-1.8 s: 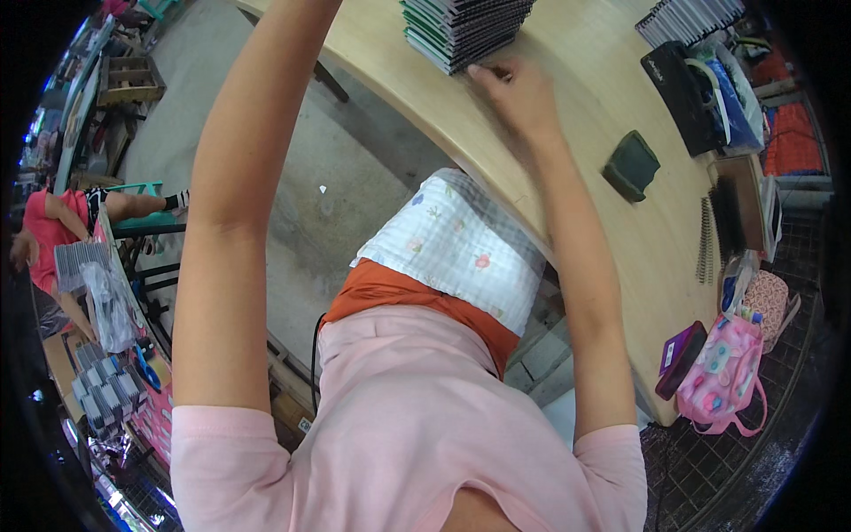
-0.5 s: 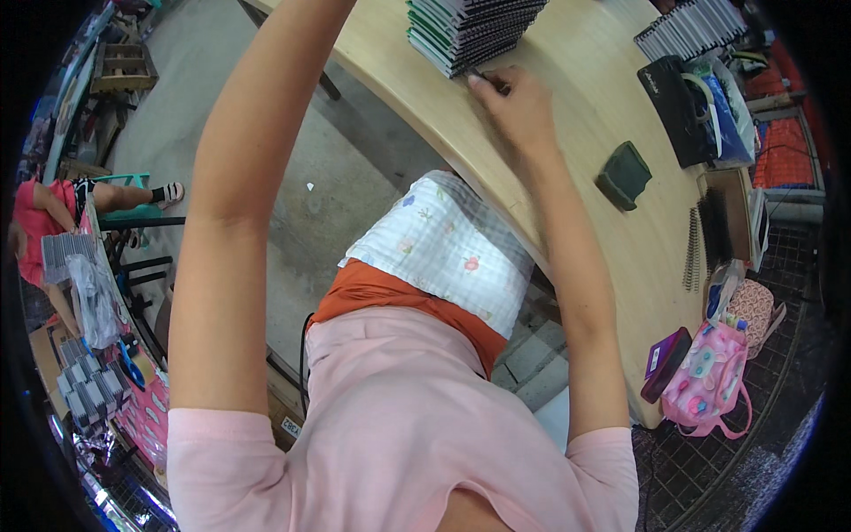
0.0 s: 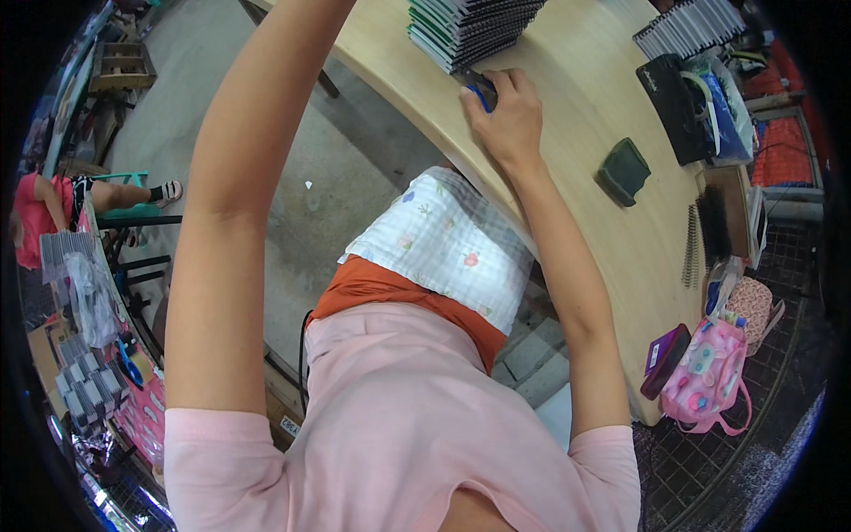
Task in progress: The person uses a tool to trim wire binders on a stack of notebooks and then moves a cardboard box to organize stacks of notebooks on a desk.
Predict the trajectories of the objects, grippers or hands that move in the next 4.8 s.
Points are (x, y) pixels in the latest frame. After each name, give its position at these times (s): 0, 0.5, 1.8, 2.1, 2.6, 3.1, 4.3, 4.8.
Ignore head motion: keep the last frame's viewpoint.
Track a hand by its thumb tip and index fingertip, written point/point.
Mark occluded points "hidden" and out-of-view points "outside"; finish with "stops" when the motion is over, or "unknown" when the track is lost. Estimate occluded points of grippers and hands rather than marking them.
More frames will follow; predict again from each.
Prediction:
blue-handled wire cutters: (479, 92) (489, 83) (503, 65) (623, 213) (643, 269) stops
stack of green spiral notebooks: (468, 27) (465, 28) (492, 7) outside outside outside outside outside
white patterned cloth: (444, 247) (444, 247) (444, 247) (444, 247) (444, 247) (444, 247) (422, 243) (601, 449)
right hand: (466, 93)/(483, 77) (470, 87)/(485, 84) (481, 84)/(500, 87) (599, 209)/(619, 201) (475, 80)/(518, 76) (542, 13)/(581, 29) (481, 284)/(492, 272) (630, 425)/(628, 429)

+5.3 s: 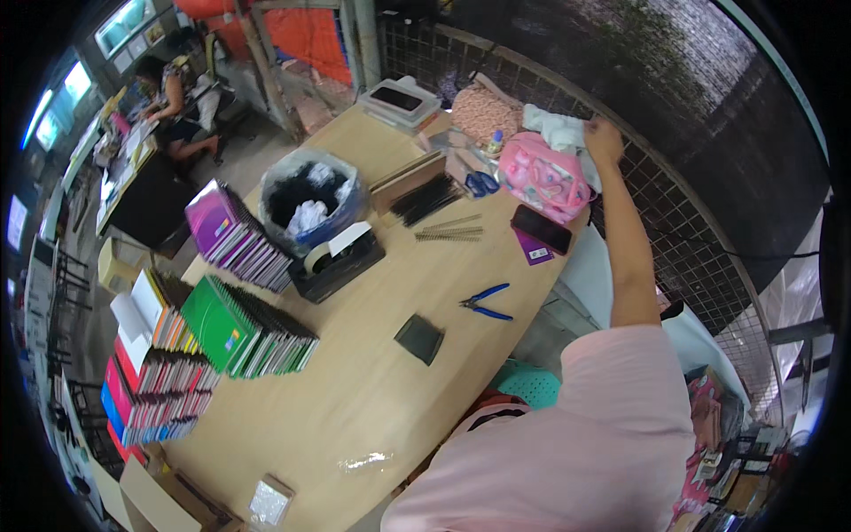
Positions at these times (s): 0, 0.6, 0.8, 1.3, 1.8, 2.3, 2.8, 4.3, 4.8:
white patterned cloth: (561, 133) (585, 145) stops
bundle of black wire coils: (427, 201) (427, 201) (427, 201) (427, 201) (427, 201) (424, 222) (446, 229) (517, 151) (424, 124)
left hand: (419, 448)/(416, 449) (389, 503)/(387, 501) (384, 510)/(380, 508) (387, 515)/(384, 506) (427, 512)/(436, 490) (464, 261)/(460, 249) (449, 256)/(443, 249) (495, 182)/(489, 180) (478, 206)/(451, 206)
right hand: (591, 133)/(599, 131) (469, 478)/(474, 469) (474, 494)/(479, 490) (438, 484)/(441, 478) (480, 346)/(475, 340) (441, 234)/(434, 194) (473, 239)/(438, 213) (522, 139)/(510, 136) (418, 125)/(417, 113)

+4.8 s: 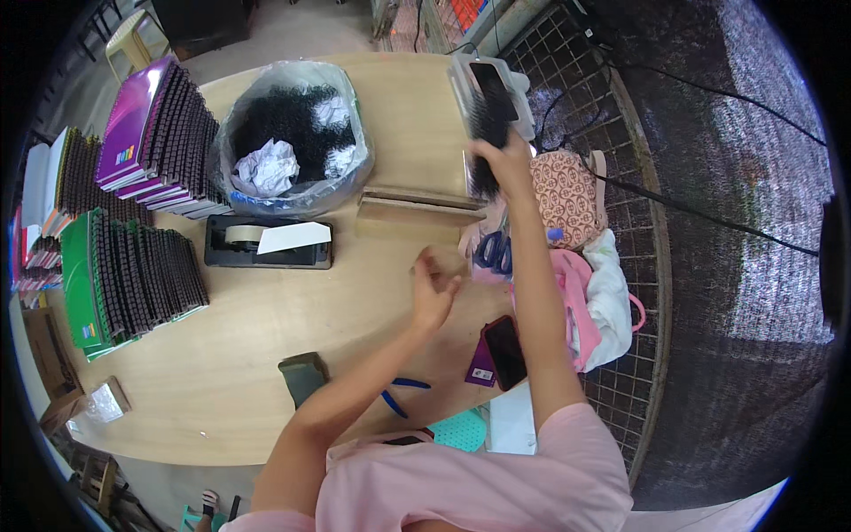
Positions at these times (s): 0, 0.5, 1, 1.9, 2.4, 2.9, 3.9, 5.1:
bundle of black wire coils: (487, 149) (438, 119) hidden hidden hidden hidden hidden hidden
folded cardboard piece: (419, 210) (419, 210) (426, 151) (422, 127) stops
large open cardboard box: (51, 359) (51, 359) (51, 359) (51, 359) (51, 359) (51, 359) hidden (435, 424)
left hand: (463, 279)/(437, 252) (429, 265)/(382, 228) (449, 274)/(421, 222) (257, 406)/(215, 395) (219, 443)/(186, 437) (91, 460)/(89, 469) (68, 381)/(64, 372) (318, 352)/(313, 315)
right hand: (479, 144)/(491, 128) (435, 171)/(450, 144) (478, 173)/(486, 147) (422, 313)/(429, 286) (349, 356)/(340, 321) (195, 392)/(184, 367) unknown

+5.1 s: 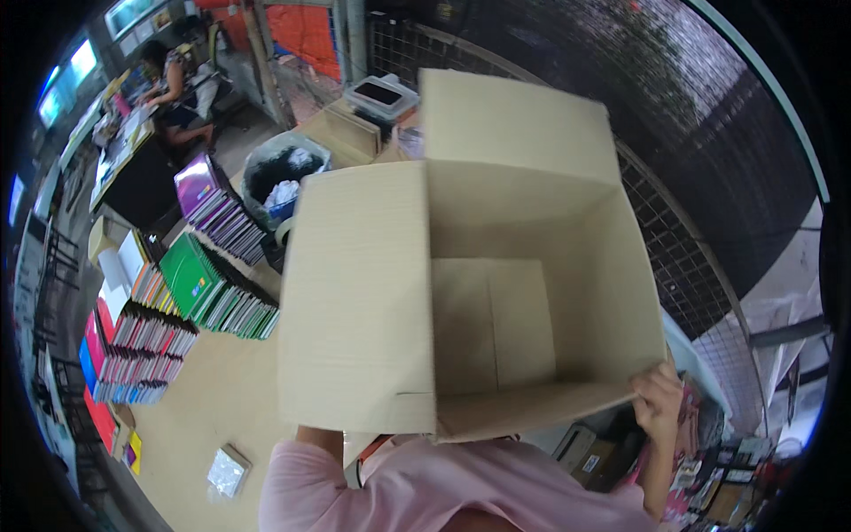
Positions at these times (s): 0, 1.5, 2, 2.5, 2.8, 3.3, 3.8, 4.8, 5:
large open cardboard box: (479, 279) (488, 212) stops
dark green plastic holder: hidden (387, 378) (374, 330) (352, 238) (344, 189) stops
single black wire coil: hidden (331, 349) (336, 365) (310, 353) (310, 279) hidden hidden hidden hidden
black tape dispenser: (275, 246) (275, 246) (275, 246) (275, 246) (275, 246) (275, 246) (275, 246) (317, 225) (302, 236)
left hand: (370, 296)/(351, 273) (367, 364)/(348, 333) (339, 375)/(343, 364) (322, 361)/(317, 349) (323, 310)/(304, 290) (326, 379)/(301, 362) (326, 380)/(302, 363) (322, 346)/(312, 334) (319, 344)/(308, 332)
right hand: (633, 390)/(635, 386) (584, 395)/(588, 360) (383, 316)/(381, 292) (329, 213)/(342, 208) (301, 272)/(297, 267) (370, 108)/(371, 97) (367, 126)/(373, 116) (287, 269)/(277, 256) (281, 273)/(269, 264)

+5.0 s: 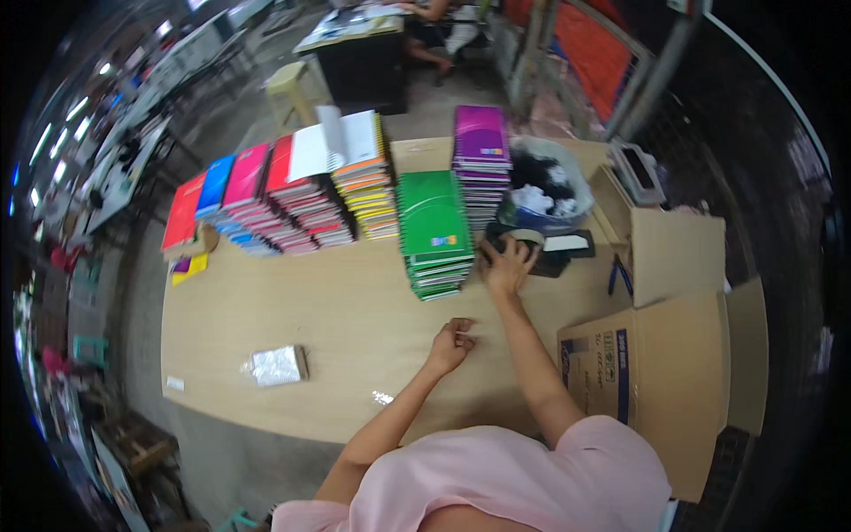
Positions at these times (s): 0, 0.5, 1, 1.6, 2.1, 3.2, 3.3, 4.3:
stack of green spiral notebooks: (436, 233) (436, 233) (436, 233) (436, 233) (436, 233) (454, 199) (456, 195) (439, 166)
stack of purple spiral notebooks: (481, 160) (481, 160) (481, 160) (501, 173) (511, 168) stops
left hand: (471, 341)/(470, 324) (481, 271)/(470, 257) (490, 245)/(456, 223) (500, 251)/(464, 229) (499, 252)/(470, 227) (436, 266)/(420, 229) (438, 262)/(423, 226) (351, 147)/(331, 137)
right hand: (489, 261)/(486, 247) (510, 275)/(508, 257) (536, 117)/(523, 124) (485, 147)/(483, 158) (511, 121)/(502, 128) (482, 236)/(472, 235) (484, 233)/(475, 231) (493, 309)/(490, 306)

